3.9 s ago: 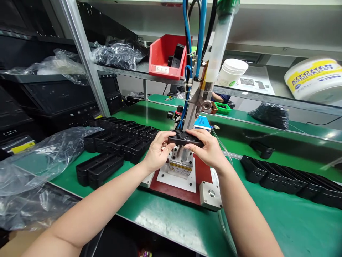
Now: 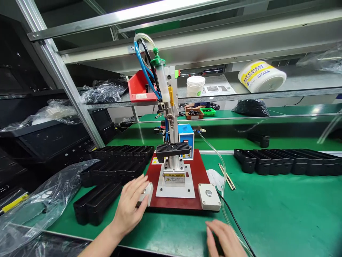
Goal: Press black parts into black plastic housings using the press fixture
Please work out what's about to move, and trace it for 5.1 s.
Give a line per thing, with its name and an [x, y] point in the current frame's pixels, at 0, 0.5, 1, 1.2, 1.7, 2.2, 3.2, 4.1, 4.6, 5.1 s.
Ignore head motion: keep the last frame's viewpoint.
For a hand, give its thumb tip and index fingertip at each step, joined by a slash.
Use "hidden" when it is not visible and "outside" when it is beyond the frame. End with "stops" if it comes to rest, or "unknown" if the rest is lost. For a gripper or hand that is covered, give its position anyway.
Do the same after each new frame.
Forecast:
left hand: [145, 194]/[150, 182] [142, 204]/[146, 193] [144, 198]/[146, 190] stops
right hand: [209, 230]/[206, 224] [205, 210]/[207, 195] [200, 203]/[203, 194] [202, 211]/[204, 197] [202, 206]/[206, 193] [202, 207]/[207, 194] unknown

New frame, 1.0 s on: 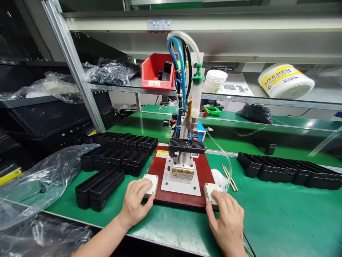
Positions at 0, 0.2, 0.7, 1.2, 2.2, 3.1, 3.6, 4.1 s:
right hand: [209, 203]/[212, 195] [210, 211]/[214, 199] [210, 207]/[215, 195] [210, 207]/[215, 195] unknown

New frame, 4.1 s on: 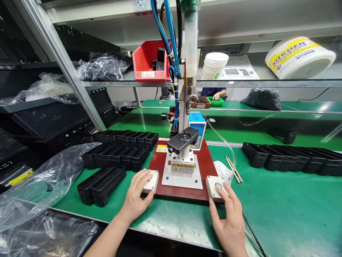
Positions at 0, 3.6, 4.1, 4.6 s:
left hand: [151, 188]/[153, 177] [154, 186]/[151, 175] [154, 185]/[151, 175] [154, 211]/[148, 199]

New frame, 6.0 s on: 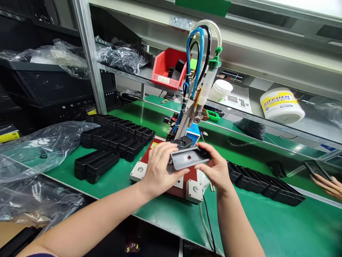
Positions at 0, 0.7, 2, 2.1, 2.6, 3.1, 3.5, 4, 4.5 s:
black ribbed plastic part: [182, 143] [182, 143] hidden hidden hidden hidden hidden [175, 162] [164, 191]
black hollow plastic housing: [190, 158] [181, 139] [179, 140] [179, 141] [182, 141] [180, 141] [181, 140] [176, 154] [163, 179]
left hand: [187, 169]/[178, 151] [175, 140]/[173, 133] [174, 133]/[179, 134] [173, 133]/[178, 134] [175, 133]/[178, 128] [173, 132]/[179, 135] [172, 126]/[176, 132] [163, 140]/[168, 143] [151, 193]/[154, 172]
right hand: [194, 165]/[198, 145] [185, 144]/[189, 136] [188, 141]/[184, 143] [188, 141]/[184, 144] [191, 141]/[192, 134] [192, 140]/[186, 137] [198, 138]/[193, 139] [182, 167]/[196, 143] [176, 188]/[178, 172]

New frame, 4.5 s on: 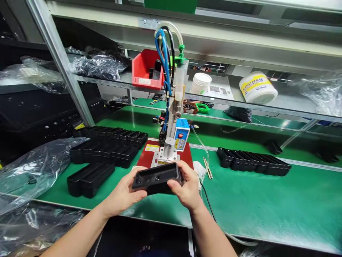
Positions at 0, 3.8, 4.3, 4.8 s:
left hand: [146, 192]/[149, 172] outside outside outside

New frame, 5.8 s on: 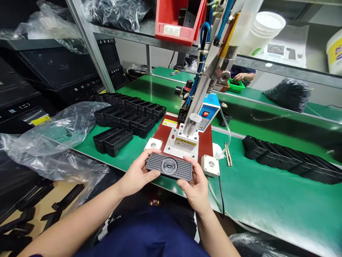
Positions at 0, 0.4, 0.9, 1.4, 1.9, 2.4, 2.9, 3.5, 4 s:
black ribbed plastic part: [169, 166] [173, 171] [166, 174] [161, 174] [164, 172] [165, 171] [178, 160] [199, 115] [197, 117]
left hand: [161, 173]/[159, 154] [161, 169]/[158, 174] [152, 169]/[163, 175] [155, 167]/[167, 185] [156, 165]/[172, 181] [157, 164]/[174, 181] [173, 172]/[176, 156] [187, 105]/[191, 109] [185, 107]/[192, 109]
right hand: [178, 178]/[185, 158] [190, 164]/[180, 162] [187, 168]/[180, 164] [180, 170]/[175, 161] [177, 165]/[173, 158] [175, 167]/[172, 159] [191, 160]/[192, 146] [208, 120]/[209, 115] [201, 127]/[207, 118]

